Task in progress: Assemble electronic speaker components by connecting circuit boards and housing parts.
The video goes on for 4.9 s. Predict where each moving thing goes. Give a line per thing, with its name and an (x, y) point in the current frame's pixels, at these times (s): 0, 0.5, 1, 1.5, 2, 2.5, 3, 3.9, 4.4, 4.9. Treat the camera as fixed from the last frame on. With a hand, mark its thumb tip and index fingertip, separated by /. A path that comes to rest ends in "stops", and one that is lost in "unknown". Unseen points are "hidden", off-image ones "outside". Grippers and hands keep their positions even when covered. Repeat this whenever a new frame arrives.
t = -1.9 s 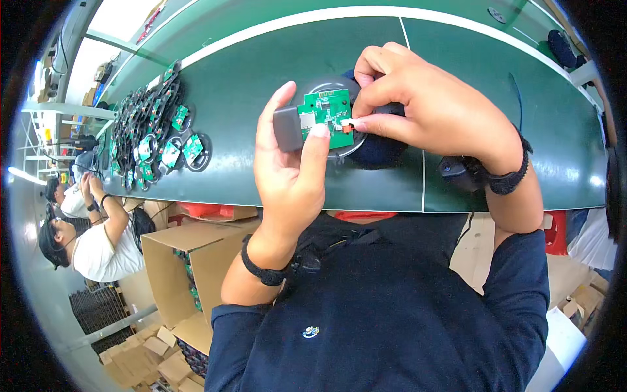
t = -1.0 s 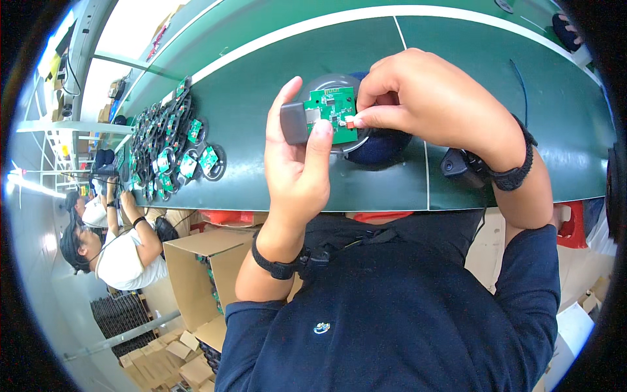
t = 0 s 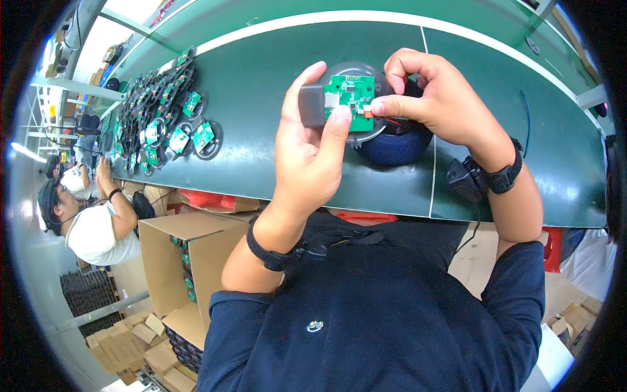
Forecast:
gray base with green circuit board: (350, 103) (353, 106) (385, 83) (395, 85) (406, 110) (390, 104) (406, 100) (415, 119) (412, 114) (403, 97)
round gray rubber pad: hidden hidden (389, 80) (394, 82) (403, 113) (383, 108) (398, 101) (414, 125) (416, 115) (298, 2)
left hand: (351, 111)/(321, 66) (345, 109)/(326, 76) (348, 91)/(369, 71) (368, 65)/(376, 37) (390, 78)/(397, 61) (380, 71)/(391, 44) (387, 66)/(409, 55) (415, 108)/(413, 86) (411, 101)/(402, 86) (295, 3)/(288, 3)
right hand: (378, 112)/(405, 96) (383, 75)/(371, 65) (388, 58)/(369, 49) (414, 53)/(403, 49) (420, 96)/(415, 78) (413, 79)/(422, 75) (422, 73)/(407, 83) (431, 86)/(409, 97) (436, 81)/(416, 90) (426, 72)/(418, 72)

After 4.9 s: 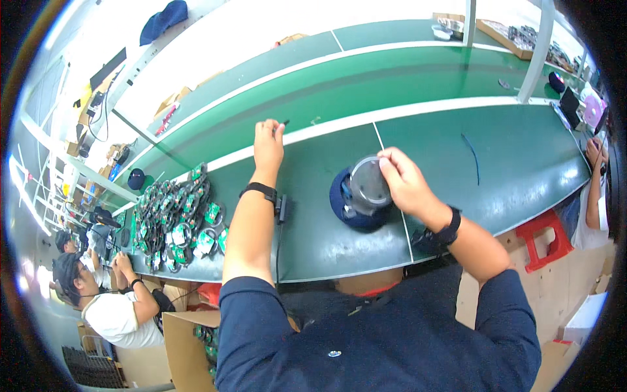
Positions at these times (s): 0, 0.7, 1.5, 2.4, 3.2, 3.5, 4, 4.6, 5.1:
navy round speaker housing: (357, 201) (357, 201) (363, 202) (358, 202) (371, 126) (389, 89) (392, 82) (409, 82) (409, 82)
gray base with green circuit board: (370, 184) (372, 179) (373, 180) (345, 193) (362, 115) (383, 77) (387, 70) (409, 71) (409, 71)
round gray rubber pad: (283, 123) (277, 124) (360, 105) stops
left hand: (281, 126)/(276, 126) (283, 125)/(278, 125) (349, 201)/(353, 187) (348, 163)/(355, 166) (325, 157)/(335, 153) (346, 166)/(348, 160) (352, 172)/(350, 162) (328, 167)/(333, 161) (329, 170)/(337, 162)
right hand: (381, 161)/(376, 163) (389, 167)/(377, 168) (394, 156)/(379, 158) (370, 204)/(367, 176) (376, 145)/(385, 102) (383, 91)/(405, 71) (388, 87)/(406, 65) (362, 155)/(357, 134) (353, 191)/(343, 169)

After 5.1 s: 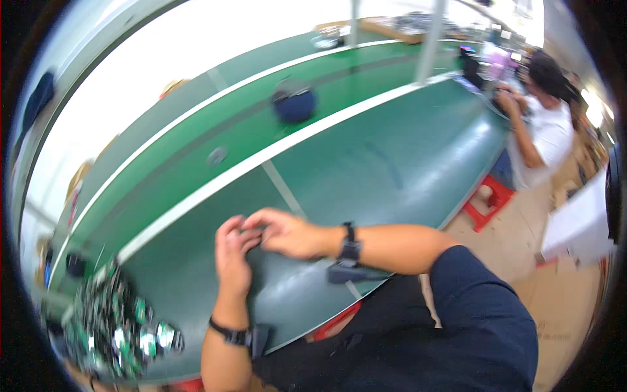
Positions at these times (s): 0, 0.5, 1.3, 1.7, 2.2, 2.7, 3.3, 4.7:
gray base with green circuit board: (169, 338) (169, 338) (185, 313) (261, 249) (275, 242) (304, 141) (300, 152) (298, 153)
round gray rubber pad: hidden hidden hidden (259, 254) (272, 248) (253, 204) (246, 175) (248, 186)
left hand: (233, 229)/(241, 215) (261, 221)/(256, 207) (197, 320)/(178, 318) (275, 276)/(271, 252) (273, 253)/(259, 239) (253, 217)/(249, 214) (253, 183)/(247, 184) (272, 284)/(259, 272)
right hand: (267, 242)/(248, 223) (277, 213)/(262, 204) (272, 210)/(270, 220) (269, 227)/(252, 222) (269, 219)/(256, 222) (305, 141)/(299, 132) (306, 160)/(301, 144) (266, 240)/(246, 239)

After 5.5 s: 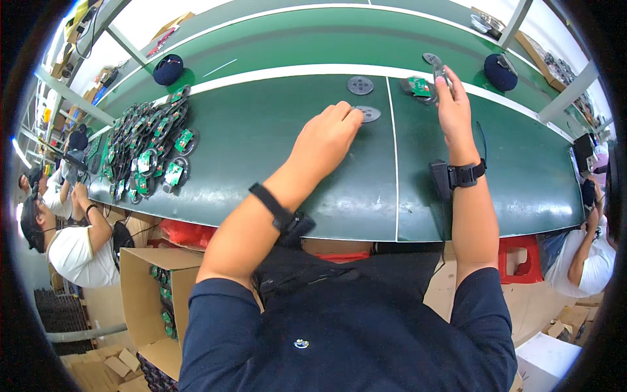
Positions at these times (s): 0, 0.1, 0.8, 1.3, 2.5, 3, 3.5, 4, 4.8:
gray base with green circuit board: (440, 78) (443, 88) (415, 132) (426, 120) stops
gray base with green circuit board: (175, 173) (175, 173) (175, 173) (175, 173) (347, 140) (345, 142) (348, 154) (456, 167) (430, 159)
round gray rubber pad: hidden hidden hidden hidden (347, 138) (348, 138) (358, 151) (372, 154) (371, 140)
left hand: (356, 128)/(356, 121) (355, 125)/(354, 119) (348, 115)/(339, 116) (339, 117)/(332, 114) (334, 150)/(333, 122) (342, 155)/(337, 125) (335, 150)/(330, 147) (352, 172)/(355, 165) (370, 158)/(358, 149)
right hand: (443, 79)/(444, 71) (436, 85)/(441, 72) (410, 130)/(417, 114) (417, 124)/(432, 112) (363, 133)/(351, 128) (359, 141)/(347, 127) (363, 138)/(356, 133) (454, 138)/(456, 136) (427, 185)/(436, 159)

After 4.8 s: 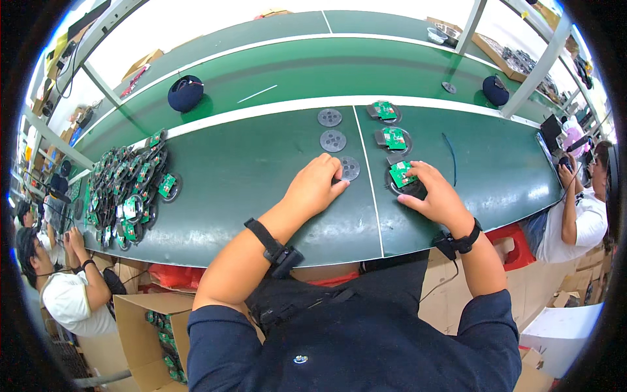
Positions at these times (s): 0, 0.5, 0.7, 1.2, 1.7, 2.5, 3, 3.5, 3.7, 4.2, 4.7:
gray base with green circuit board: (403, 176) (401, 173) (403, 174) (404, 178) (402, 181) (383, 189) (268, 234) (249, 205) (246, 203) (237, 191) (244, 196)
navy round speaker housing: (186, 93) (186, 93) (186, 93) (197, 85) (213, 88) (274, 202) stops
left hand: (347, 184)/(335, 178) (343, 178)/(329, 179) (346, 175)/(334, 177) (214, 97)/(193, 88) (215, 109)/(200, 93) (255, 249)/(253, 228) (260, 247)/(251, 229) (240, 217)/(231, 201) (236, 214)/(226, 197) (233, 202)/(216, 184) (244, 203)/(226, 179)
right hand: (404, 200)/(408, 175) (412, 200)/(410, 171) (409, 199)/(414, 167) (433, 181)/(430, 185) (421, 195)/(425, 182) (386, 217)/(393, 188) (330, 213)/(321, 194) (298, 207)/(286, 202) (292, 205)/(283, 201) (274, 196)/(272, 191) (273, 201)/(274, 194)

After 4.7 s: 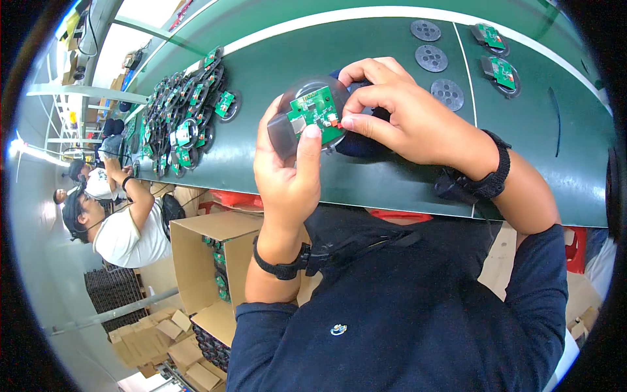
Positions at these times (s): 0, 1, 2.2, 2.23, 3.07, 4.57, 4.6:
gray base with green circuit board: (313, 116) (320, 116) (332, 115) (331, 115) (302, 130) (315, 120) (315, 120)
left hand: (312, 127)/(288, 96) (321, 129)/(297, 95) (321, 124)/(304, 96) (317, 123)/(302, 96) (291, 145)/(272, 116) (319, 135)/(292, 101) (319, 135)/(292, 100)
right hand: (352, 127)/(354, 117) (353, 124)/(359, 116) (363, 126)/(359, 122) (362, 128)/(358, 124) (366, 137)/(355, 125) (357, 131)/(357, 120) (357, 131)/(357, 121)

